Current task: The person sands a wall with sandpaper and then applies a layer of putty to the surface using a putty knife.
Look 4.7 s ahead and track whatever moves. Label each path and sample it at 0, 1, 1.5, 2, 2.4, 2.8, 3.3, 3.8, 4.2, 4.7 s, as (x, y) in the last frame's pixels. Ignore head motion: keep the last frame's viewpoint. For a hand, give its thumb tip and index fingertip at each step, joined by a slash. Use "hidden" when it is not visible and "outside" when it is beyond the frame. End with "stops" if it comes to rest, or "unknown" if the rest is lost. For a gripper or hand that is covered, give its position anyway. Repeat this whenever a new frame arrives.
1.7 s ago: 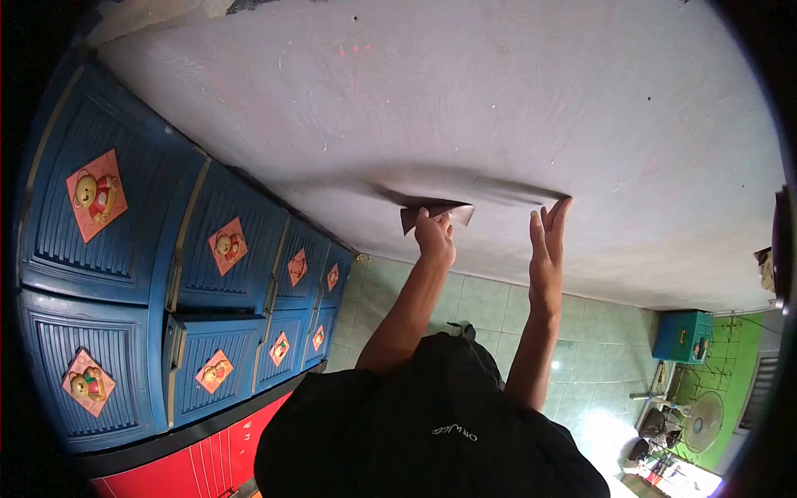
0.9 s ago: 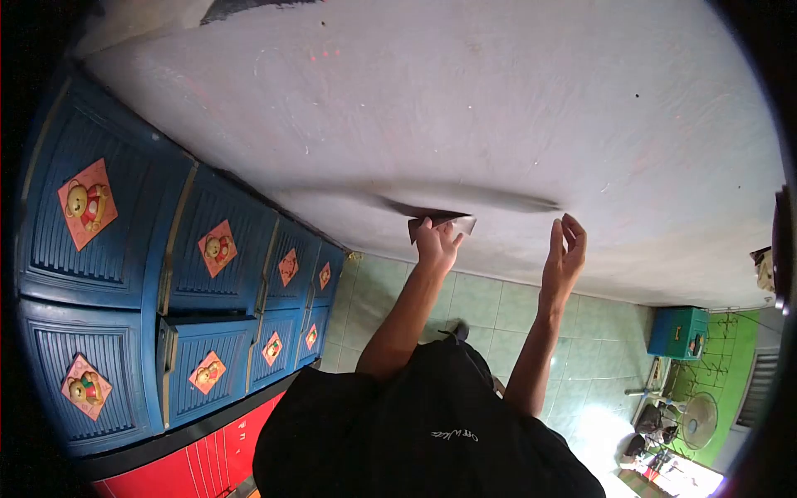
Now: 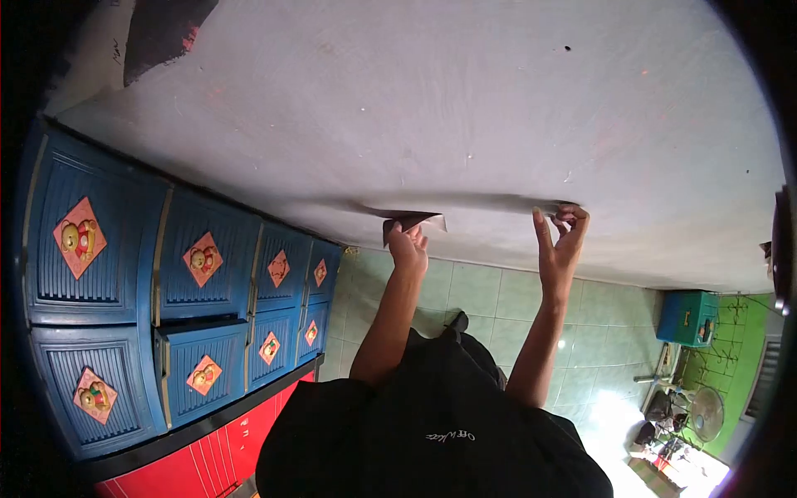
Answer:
brown sandpaper sheet: (412, 224) (431, 220) (436, 229) (443, 229) (450, 227) (451, 232) (450, 231) (453, 230) (456, 235) (431, 236)
left hand: (400, 217)/(412, 209) (415, 213)/(432, 202) (419, 216)/(434, 211) (428, 221)/(445, 215) (431, 221)/(450, 216) (433, 227)/(451, 220) (435, 221)/(449, 215) (436, 227)/(451, 225) (440, 231)/(455, 223) (418, 230)/(429, 224)
right hand: (535, 212)/(560, 207) (539, 218)/(559, 207) (537, 220)/(559, 207) (538, 223)/(559, 209) (538, 220)/(559, 208) (538, 220)/(559, 208) (548, 220)/(559, 208) (592, 236)/(612, 227) (594, 236)/(623, 228) (603, 240)/(617, 225)

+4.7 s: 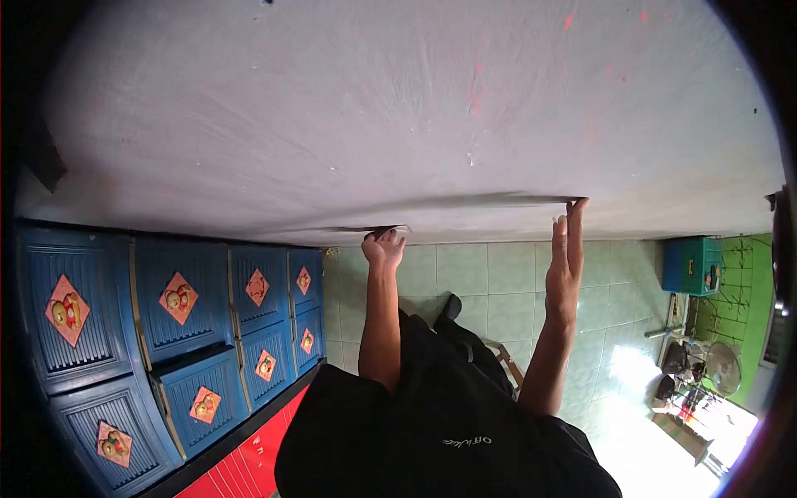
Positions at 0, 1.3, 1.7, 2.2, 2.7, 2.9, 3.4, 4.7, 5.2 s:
brown sandpaper sheet: (387, 232) (428, 217) (437, 272) (438, 264) (438, 219) (410, 222) (431, 222) (461, 221) (460, 219)
left hand: (372, 229)/(385, 220) (405, 221)/(426, 206) (417, 256)/(429, 251) (426, 254)/(422, 247) (243, 218)/(251, 215) (238, 208)/(247, 201) (237, 209)/(249, 201) (231, 208)/(250, 205) (229, 208)/(251, 204)
right hand: (562, 220)/(583, 195) (562, 215)/(583, 195) (479, 255)/(461, 251) (437, 273)/(429, 278) (431, 217)/(458, 209) (408, 220)/(428, 209) (432, 217)/(421, 207) (476, 218)/(463, 200) (473, 215)/(458, 200)

